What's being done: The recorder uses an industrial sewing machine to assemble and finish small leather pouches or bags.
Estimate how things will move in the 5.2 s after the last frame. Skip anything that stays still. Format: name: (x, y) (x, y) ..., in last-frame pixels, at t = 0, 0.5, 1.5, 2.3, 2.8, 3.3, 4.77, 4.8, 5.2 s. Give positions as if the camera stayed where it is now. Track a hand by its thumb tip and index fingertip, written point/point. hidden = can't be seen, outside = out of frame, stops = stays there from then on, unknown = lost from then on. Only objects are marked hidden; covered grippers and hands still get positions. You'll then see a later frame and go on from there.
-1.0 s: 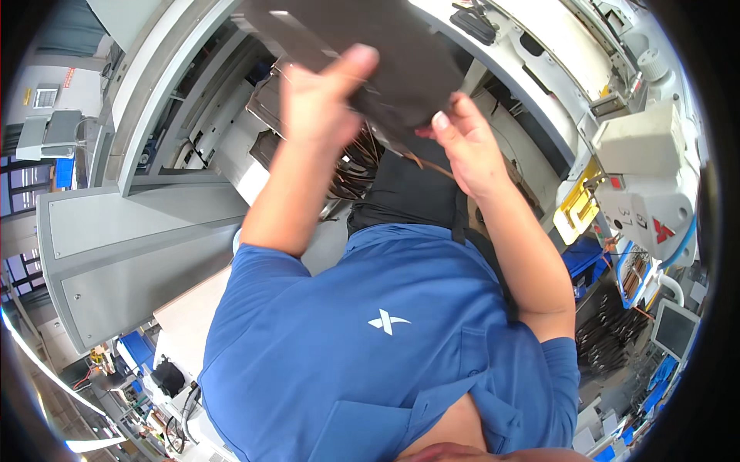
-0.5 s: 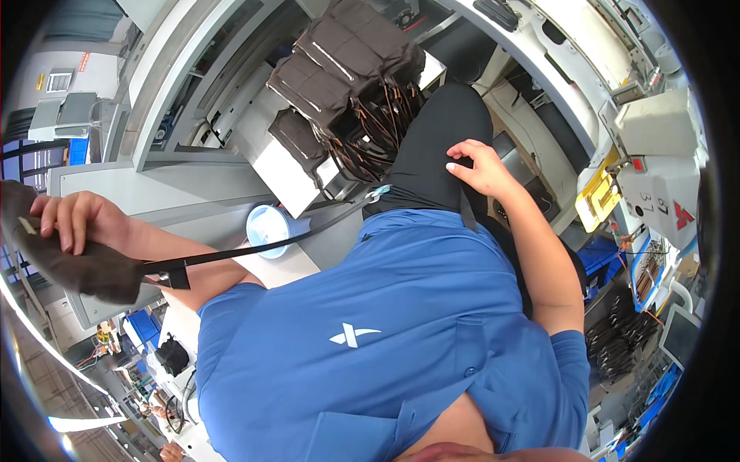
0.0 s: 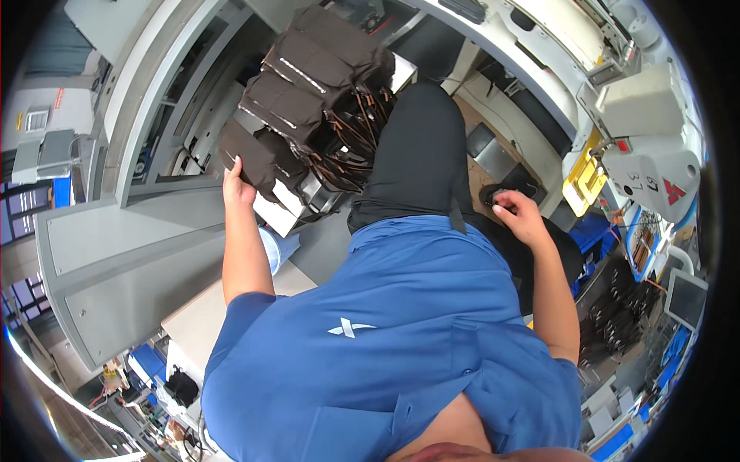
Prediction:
short dark leather strip: hidden hidden hidden (574, 259) (571, 271) (578, 257) (572, 260) (573, 258) (570, 226)
left hand: (235, 157)/(234, 148) (265, 137)/(260, 148) (486, 181)/(494, 170) (590, 205)/(588, 222) (584, 228)/(582, 234) (574, 257)/(585, 244) (588, 257)/(585, 254) (589, 254)/(584, 252) (586, 222)/(572, 227)
right hand: (495, 212)/(497, 201) (577, 268)/(573, 268) (633, 270)/(630, 274) (563, 303)/(572, 268) (548, 297)/(564, 274) (570, 274)/(584, 263) (556, 274)/(558, 281) (560, 271)/(559, 282) (560, 246)/(550, 256)

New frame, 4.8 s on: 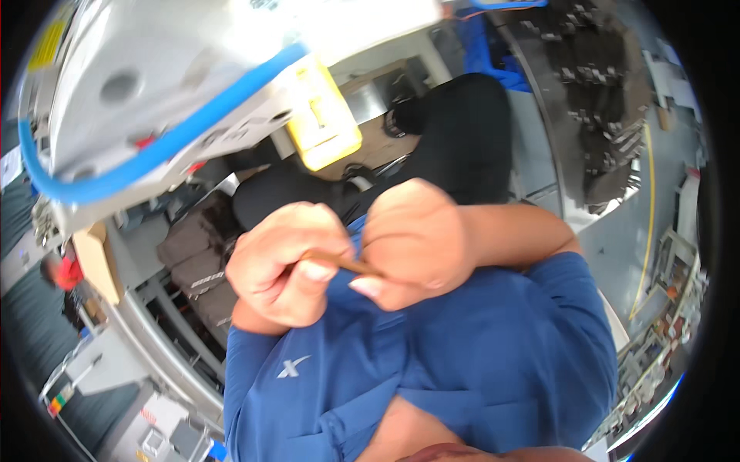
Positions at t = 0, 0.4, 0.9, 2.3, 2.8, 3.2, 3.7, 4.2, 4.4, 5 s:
short dark leather strip: (342, 262) (337, 202) (350, 168) (367, 170) (368, 135) (369, 146) (336, 112) hidden hidden hidden
left hand: (330, 258)/(341, 243) (319, 204)/(346, 191) (362, 184)/(362, 170) (376, 182)/(368, 192) (383, 198)/(380, 184) (388, 209)/(385, 187) (327, 150)/(311, 131) (326, 148)/(315, 116) (326, 152)/(318, 120) (344, 149)/(328, 119)
right hand: (354, 280)/(387, 264) (352, 232)/(381, 221) outside (379, 168)/(371, 156) (373, 122)/(384, 125) (373, 153)/(370, 145) (335, 89)/(347, 81) (312, 89)/(306, 75) (313, 88)/(310, 77) (319, 89)/(318, 78)

